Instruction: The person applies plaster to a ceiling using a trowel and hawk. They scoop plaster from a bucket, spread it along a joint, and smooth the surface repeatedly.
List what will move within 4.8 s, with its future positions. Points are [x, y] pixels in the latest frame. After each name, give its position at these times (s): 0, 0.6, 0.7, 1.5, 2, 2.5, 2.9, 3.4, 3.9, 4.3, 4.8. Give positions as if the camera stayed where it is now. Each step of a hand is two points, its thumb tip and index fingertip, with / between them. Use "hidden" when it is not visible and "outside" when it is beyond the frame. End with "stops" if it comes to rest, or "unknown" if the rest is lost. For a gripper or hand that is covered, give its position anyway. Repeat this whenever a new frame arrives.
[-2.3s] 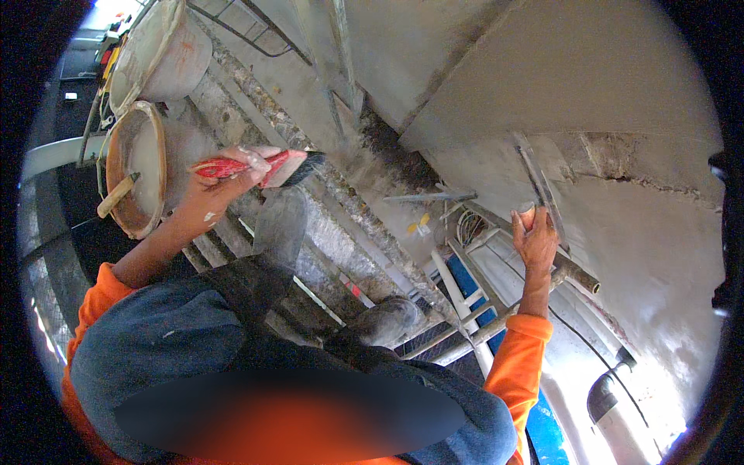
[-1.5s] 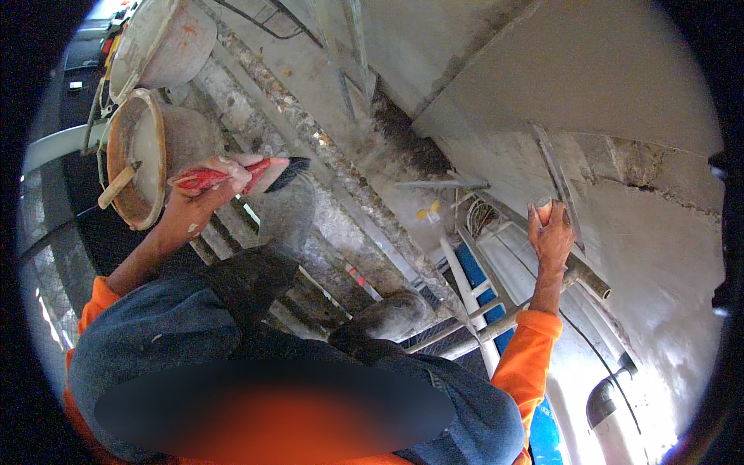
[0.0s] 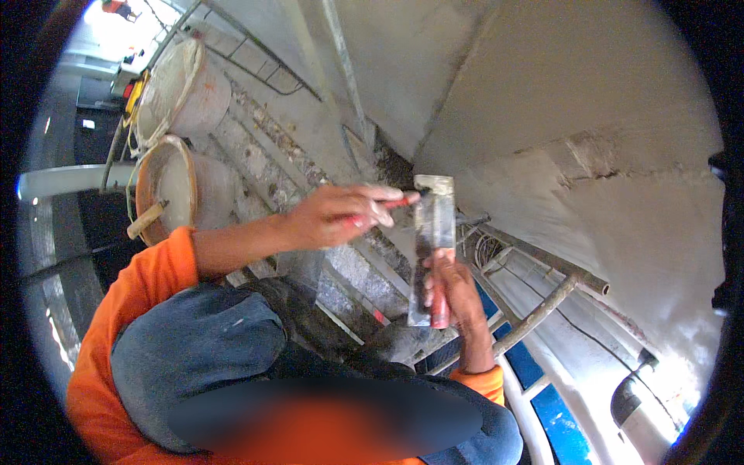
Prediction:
red-handled paintbrush: [384, 206] [391, 197] [388, 202] [353, 124] [372, 84] [182, 12] [173, 60] [212, 70] [198, 74] [182, 82] [146, 97]
steel plastering trowel with red handle: [434, 252] [426, 261] [420, 260] [503, 257] [505, 226] [439, 175] [449, 151] [457, 145] [471, 128] [476, 114] [451, 149]
left hand: [366, 221]/[380, 218] [381, 200]/[391, 195] [381, 220]/[393, 213] [339, 131]/[347, 126] [358, 87]/[363, 82] [119, 35]/[133, 13] [98, 77]/[111, 41] [145, 99]/[148, 62] [124, 104]/[121, 78] [111, 118]/[118, 68] [89, 115]/[89, 83]
right hand: [441, 250]/[428, 267] [457, 267]/[421, 271] [460, 264]/[426, 266] [508, 305]/[521, 291] [499, 240]/[497, 235] [443, 184]/[439, 182] [454, 161]/[448, 158] [461, 153]/[455, 153] [473, 137]/[466, 139] [479, 133]/[470, 130] [455, 160]/[449, 158]

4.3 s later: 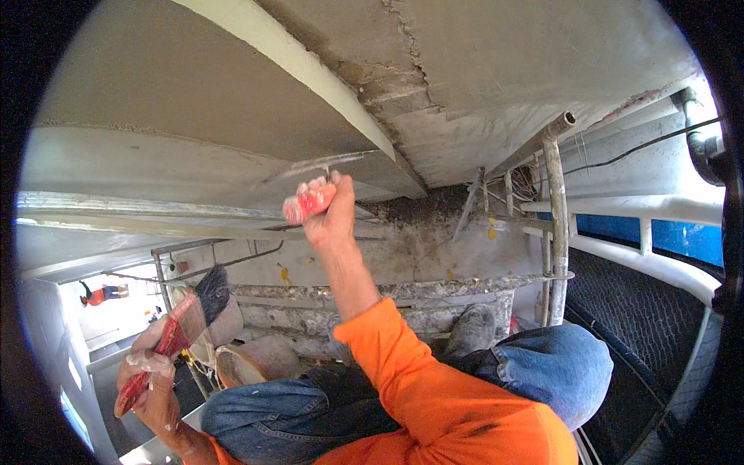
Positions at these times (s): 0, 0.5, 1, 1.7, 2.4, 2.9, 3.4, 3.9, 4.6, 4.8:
red-handled paintbrush: [174, 335] [174, 346] [179, 349] [176, 350] [276, 215] [348, 238] [290, 264] [291, 297] stops
steel plastering trowel with red handle: [322, 170] [369, 184] [369, 184] [318, 167] [324, 269] [385, 249] [384, 213] [368, 174] [317, 157] [274, 155]
left hand: [162, 365]/[149, 348] [155, 371]/[143, 360] [165, 382]/[155, 369] [159, 381]/[150, 366] [285, 228]/[288, 221] [350, 245]/[354, 245] [294, 275]/[296, 269] [290, 308]/[291, 302] [294, 307]/[295, 301] [295, 307]/[297, 300]
right hand: [338, 176]/[332, 181] [381, 185]/[375, 189] [380, 181]/[377, 189] [340, 171]/[334, 177] [339, 258]/[323, 266] [402, 243]/[384, 244] [396, 210]/[393, 221] [378, 175]/[369, 182] [341, 163]/[334, 177] [314, 159]/[304, 175]

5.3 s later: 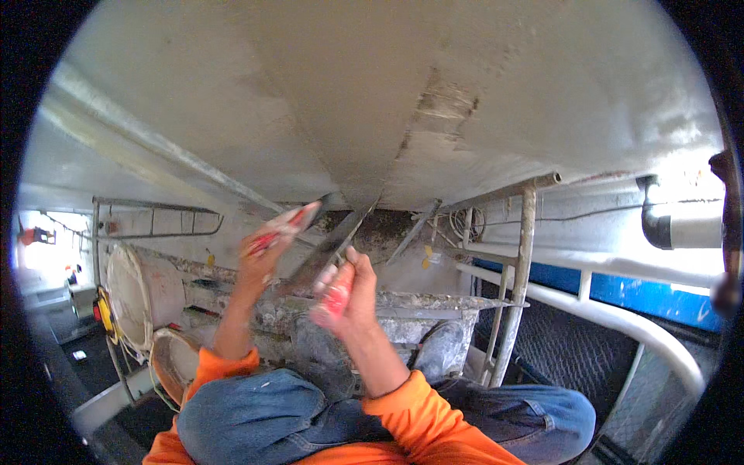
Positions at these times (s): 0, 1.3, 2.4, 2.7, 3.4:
red-handled paintbrush: [288, 224] [296, 285] [288, 296] [283, 303] [283, 296]
steel plastering trowel with red handle: [341, 248] [405, 143] [397, 153] [388, 170] [391, 178]
left hand: [293, 240]/[297, 234] [294, 297]/[297, 292] [288, 308]/[290, 302] [283, 314]/[285, 307] [280, 309]/[283, 305]
right hand: [352, 248]/[337, 256] [385, 176]/[391, 178] [380, 178]/[386, 182] [375, 192]/[381, 194] [380, 193]/[386, 194]

